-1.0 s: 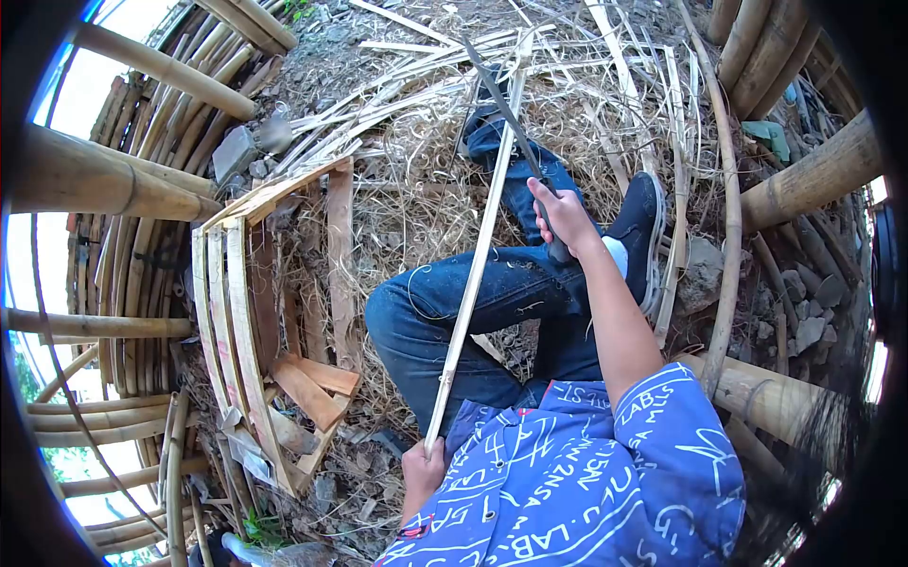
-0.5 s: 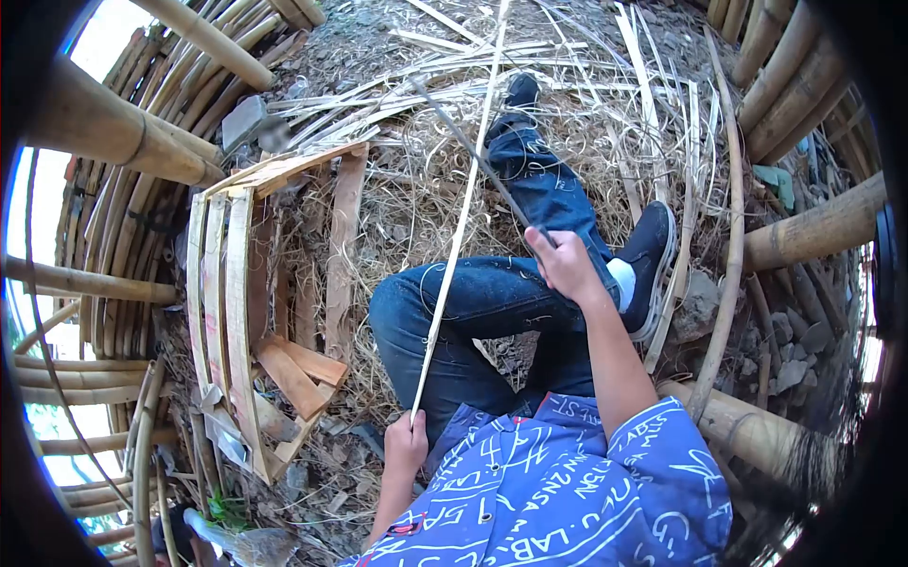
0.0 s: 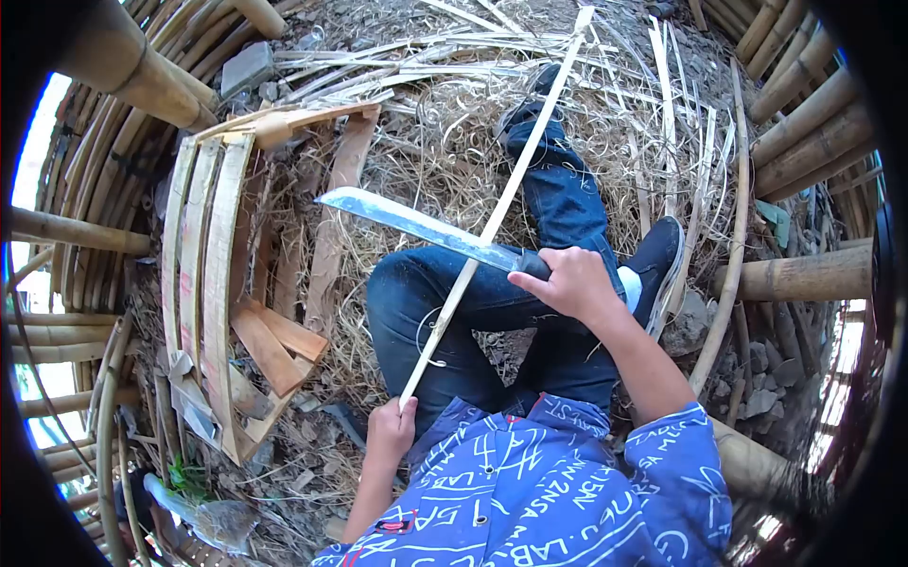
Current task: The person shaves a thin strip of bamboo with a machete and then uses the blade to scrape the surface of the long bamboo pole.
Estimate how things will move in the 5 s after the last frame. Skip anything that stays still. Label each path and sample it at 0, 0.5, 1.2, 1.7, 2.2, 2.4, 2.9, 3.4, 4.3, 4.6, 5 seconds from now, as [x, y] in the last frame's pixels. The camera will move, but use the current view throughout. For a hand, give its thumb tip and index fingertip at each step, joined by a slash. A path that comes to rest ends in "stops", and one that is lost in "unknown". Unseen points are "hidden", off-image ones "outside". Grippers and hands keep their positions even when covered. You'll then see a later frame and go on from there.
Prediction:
machete with dark handle: [440, 234] [514, 146] [574, 115] [420, 255] [425, 259] [429, 262] [443, 260] [568, 130] [622, 90] [540, 108] [642, 60]
thin pale bamboo strip: [499, 213] [510, 221] [518, 215] [497, 211] [497, 214] [502, 215] [516, 210] [523, 218] [524, 219] [505, 204] [539, 212]
right hand: [511, 275]/[549, 271] [570, 186]/[601, 195] [596, 180]/[604, 209] [500, 286]/[539, 272] [505, 277]/[549, 258] [511, 278]/[555, 258] [526, 274]/[570, 253] [623, 191]/[658, 191] [653, 140]/[670, 166] [593, 183]/[613, 192] [666, 114]/[694, 132]

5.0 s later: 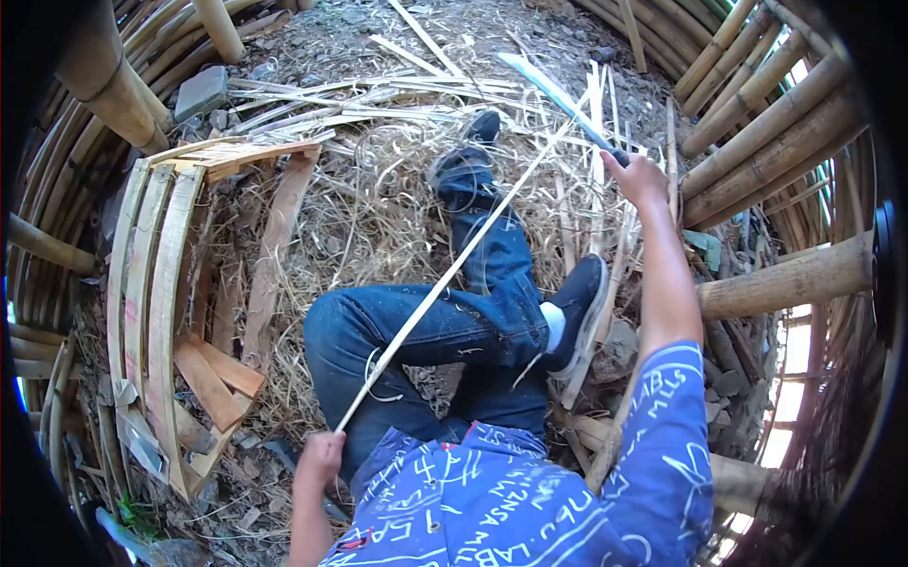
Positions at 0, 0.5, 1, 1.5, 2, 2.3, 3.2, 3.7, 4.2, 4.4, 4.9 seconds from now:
machete with dark handle: [570, 109] [514, 138] [513, 233] [449, 220] [392, 258] [404, 259] [468, 339] [536, 329] [674, 293] [640, 308] [599, 324]
thin pale bamboo strip: [465, 254] [446, 233] [424, 224] [418, 231] [387, 224] [413, 227] [473, 309] [618, 361] [726, 380] [686, 356] [684, 347]
left hand: [337, 431]/[331, 447] [338, 434]/[331, 448] [345, 440]/[342, 454] [350, 440]/[342, 456] [337, 428]/[339, 428] [335, 423]/[339, 428] [422, 403]/[430, 384] [526, 333]/[526, 315] [572, 353]/[564, 312] [516, 335]/[509, 304] [499, 343]/[504, 324]
right hand: [589, 159]/[617, 174] [536, 183]/[537, 225] [521, 262]/[519, 298] [495, 295]/[517, 313] [450, 324]/[473, 334] [460, 314]/[484, 323] [476, 460]/[476, 450] [493, 447]/[495, 437] [612, 341]/[611, 343] [604, 344]/[602, 348] [573, 389]/[581, 393]

